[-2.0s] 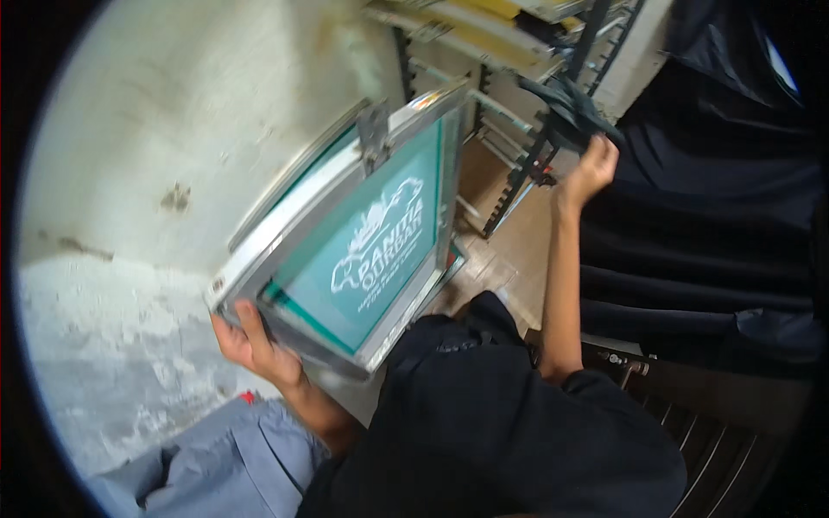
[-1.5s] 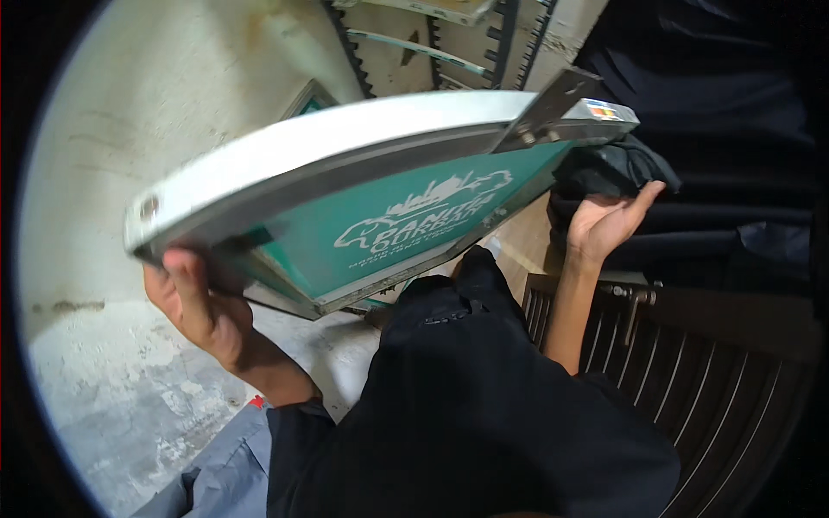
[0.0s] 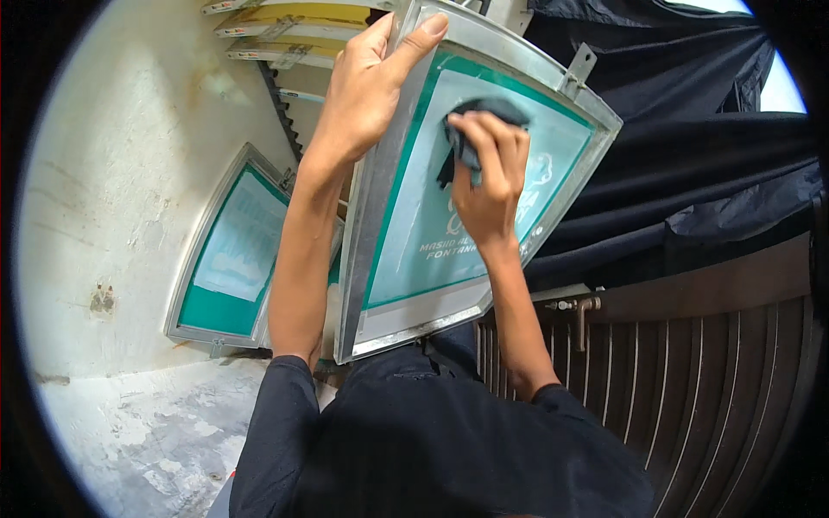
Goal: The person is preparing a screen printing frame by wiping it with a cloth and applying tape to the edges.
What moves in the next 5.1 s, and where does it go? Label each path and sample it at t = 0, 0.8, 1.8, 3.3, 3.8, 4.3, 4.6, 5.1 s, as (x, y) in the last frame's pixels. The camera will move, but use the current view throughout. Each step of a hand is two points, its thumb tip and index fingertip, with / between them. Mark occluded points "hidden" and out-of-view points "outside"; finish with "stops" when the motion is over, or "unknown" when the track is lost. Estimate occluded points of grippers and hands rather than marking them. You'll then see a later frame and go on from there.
aluminium screen printing frame with green mesh: (473, 194) (504, 184) (496, 178) (477, 174) (468, 185) (469, 197) (471, 199) (471, 205)
dark grey cloth: (477, 132) (505, 111) (488, 113) (459, 164) (448, 177) (448, 191) (450, 188) (446, 224)
left hand: (437, 28)/(435, 31) (477, 38)/(478, 54) (459, 44)/(466, 63) (424, 47)/(435, 59) (416, 55)/(437, 71) (417, 52)/(444, 69) (420, 54)/(447, 71) (420, 61)/(450, 78)
right hand: (471, 151)/(460, 113) (494, 130)/(499, 101) (483, 126)/(482, 103) (444, 180)/(440, 155) (436, 195)/(430, 172) (429, 214)/(425, 190) (432, 212)/(432, 189) (429, 240)/(426, 218)

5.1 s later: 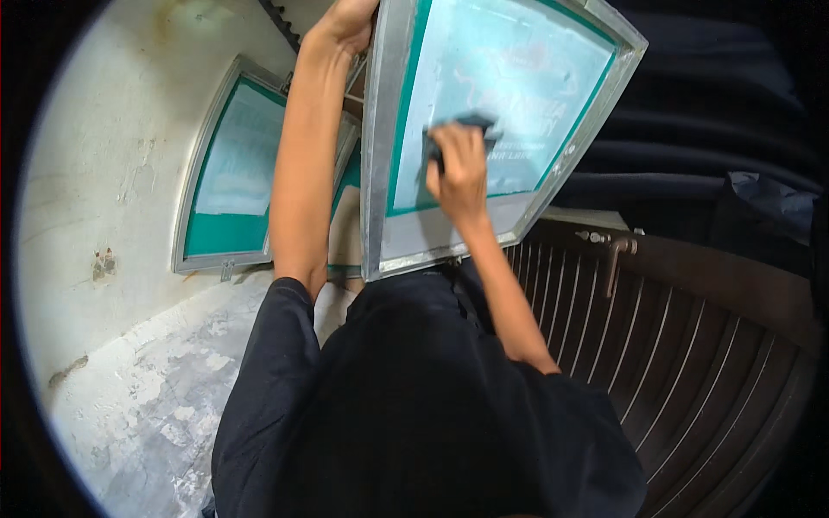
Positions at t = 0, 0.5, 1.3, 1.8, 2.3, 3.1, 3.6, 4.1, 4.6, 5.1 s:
aluminium screen printing frame with green mesh: (490, 119) (483, 108) (489, 90) (489, 100) (459, 103) (439, 120) (435, 113) (450, 112) (441, 99) (447, 115)
dark grey cloth: (459, 136) (457, 115) (459, 94) (457, 107) (445, 109) (421, 148) (415, 184) (424, 183) (417, 140) (422, 155)
right hand: (437, 156)/(432, 130) (432, 137)/(426, 109) (443, 120)/(436, 90) (437, 119)/(443, 93) (424, 119)/(426, 98) (415, 172)/(410, 150) (406, 182)/(401, 163) (417, 184)/(413, 166) (406, 161)/(403, 142) (416, 177)/(410, 153)

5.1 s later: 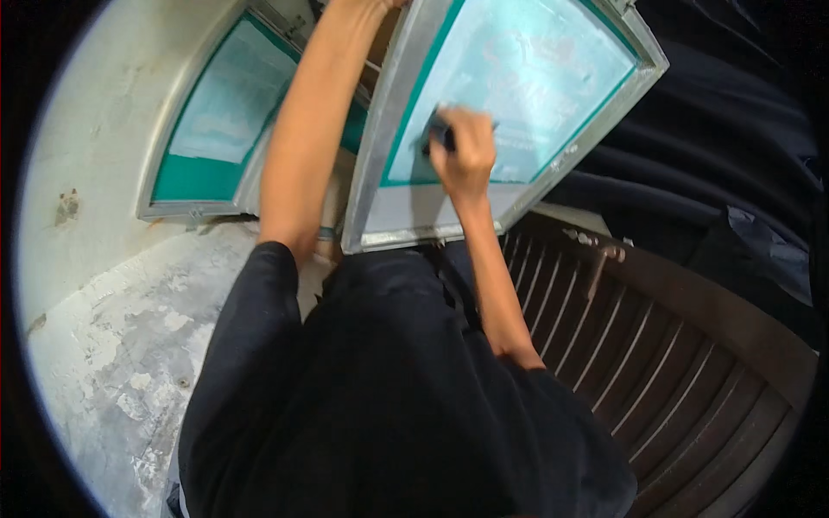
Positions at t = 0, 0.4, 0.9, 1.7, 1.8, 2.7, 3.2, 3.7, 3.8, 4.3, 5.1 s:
aluminium screen printing frame with green mesh: (500, 98) (534, 93) (567, 75) (579, 70) (582, 73) (606, 72) (563, 69) (576, 62) (574, 57) (581, 67) (573, 88)
dark grey cloth: (447, 133) (529, 57) (625, 172) (603, 140) (593, 157) (641, 177) (625, 195) (610, 51) (607, 45) (618, 45) (595, 79)
right hand: (433, 154)/(436, 128) (532, 59)/(539, 37) (663, 172)/(643, 140) (609, 124)/(605, 118) (603, 135)/(592, 134) (652, 204)/(652, 203) (656, 178)/(667, 171) (559, 6)/outside outside outside (533, 46)/(540, 9)

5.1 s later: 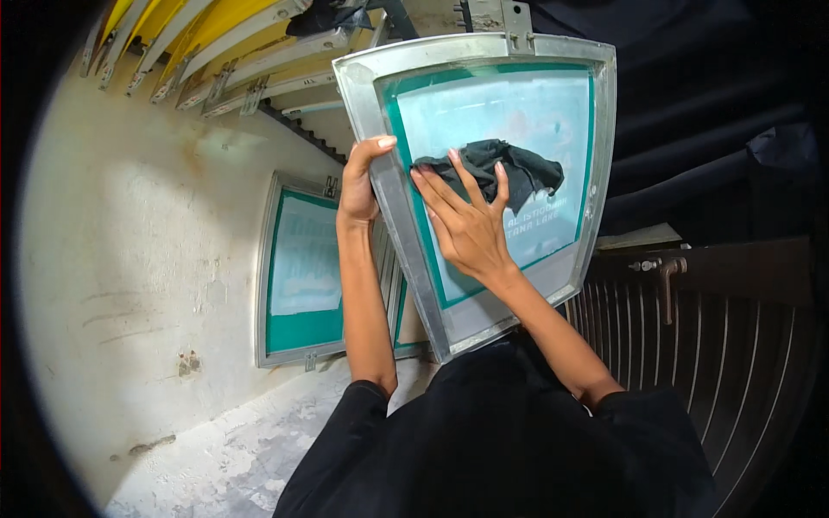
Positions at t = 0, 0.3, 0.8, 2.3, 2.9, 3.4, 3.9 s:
aluminium screen printing frame with green mesh: (492, 188) (478, 174) (471, 175) (476, 162) (478, 160) (479, 169) (460, 191)
dark grey cloth: (497, 171) (482, 161) (475, 151) (509, 130) (519, 99) (533, 168) (563, 204)
left hand: (378, 136)/(391, 135) (360, 125)/(380, 124) (360, 124)/(373, 126) (354, 127)/(369, 128) (355, 123)/(368, 124) (356, 134)/(376, 132) (352, 144)/(369, 144)
right hand: (429, 192)/(410, 158) (423, 176)/(397, 147) (441, 141)/(417, 109) (509, 98)/(494, 73) (512, 76)/(523, 50) (534, 130)/(534, 128) (591, 142)/(598, 189)

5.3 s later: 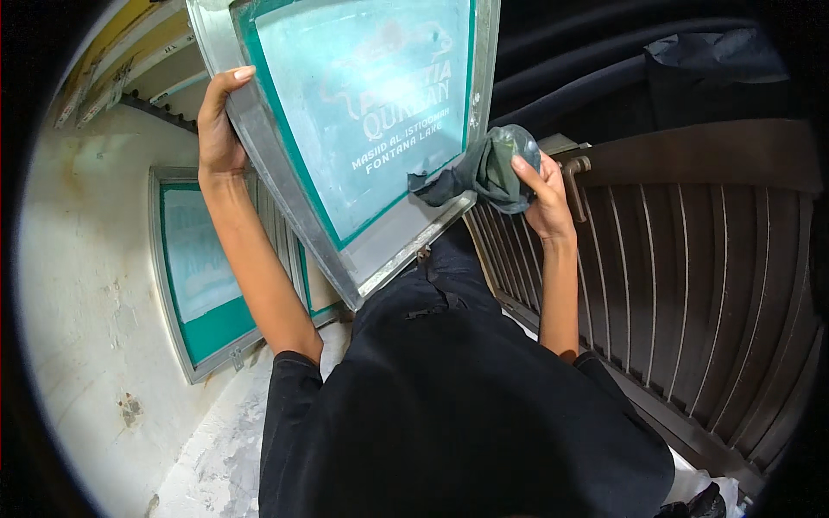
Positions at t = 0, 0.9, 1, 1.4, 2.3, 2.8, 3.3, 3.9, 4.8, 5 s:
aluminium screen printing frame with green mesh: (369, 117) (353, 100) (356, 94) (338, 101) (375, 96) (392, 98) (401, 111) (372, 100) (382, 129) (371, 119)
dark grey cloth: (490, 172) (347, 77) (350, 76) (337, 129) (365, 114) (392, 66) (399, 135) (374, 128) (387, 192) (371, 166)
left hand: (236, 72)/(258, 68) (218, 70)/(231, 71) (216, 68)/(229, 69) (210, 89)/(223, 90) (258, 58)/(269, 61) (284, 42)/(291, 49) (288, 40)/(297, 47) (248, 46)/(264, 45) (277, 50)/(290, 47) (263, 50)/(281, 45)
right hand: (514, 159)/(504, 146) (320, 118)/(329, 83) (296, 132)/(305, 101) (290, 181)/(288, 154) (334, 143)/(339, 134) (358, 87)/(355, 78) (372, 182)/(371, 170) (342, 196)/(335, 180) (355, 229)/(350, 217) (348, 216)/(345, 205)

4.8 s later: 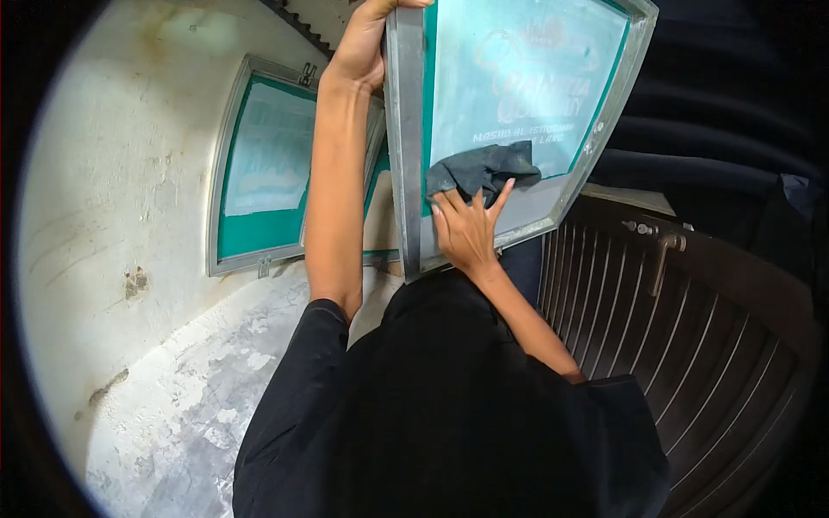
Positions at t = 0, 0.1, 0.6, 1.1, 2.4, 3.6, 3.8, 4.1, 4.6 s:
aluminium screen printing frame with green mesh: (508, 110) (500, 95) (536, 91) (630, 188) (584, 141) (586, 110) (561, 129) (536, 120) (553, 93)
dark grey cloth: (483, 170) (477, 138) (498, 145) (564, 103) (554, 38) (493, 68) (500, 180) (473, 150) (469, 116)
left hand: outside outside (446, 118)/(430, 116) (573, 85)/(485, 82) outside/(426, 28) outside/(452, 0) (437, 19)/(441, 12) (441, 37)/(442, 27) (447, 2)/(453, 1)
right hand: (437, 195)/(437, 180) (435, 180)/(435, 166) (454, 184)/(452, 165) (509, 179)/(498, 153) (506, 127)/(484, 93) (489, 155)/(469, 125) (496, 220)/(480, 198) (460, 195)/(450, 173) (454, 177)/(444, 154)

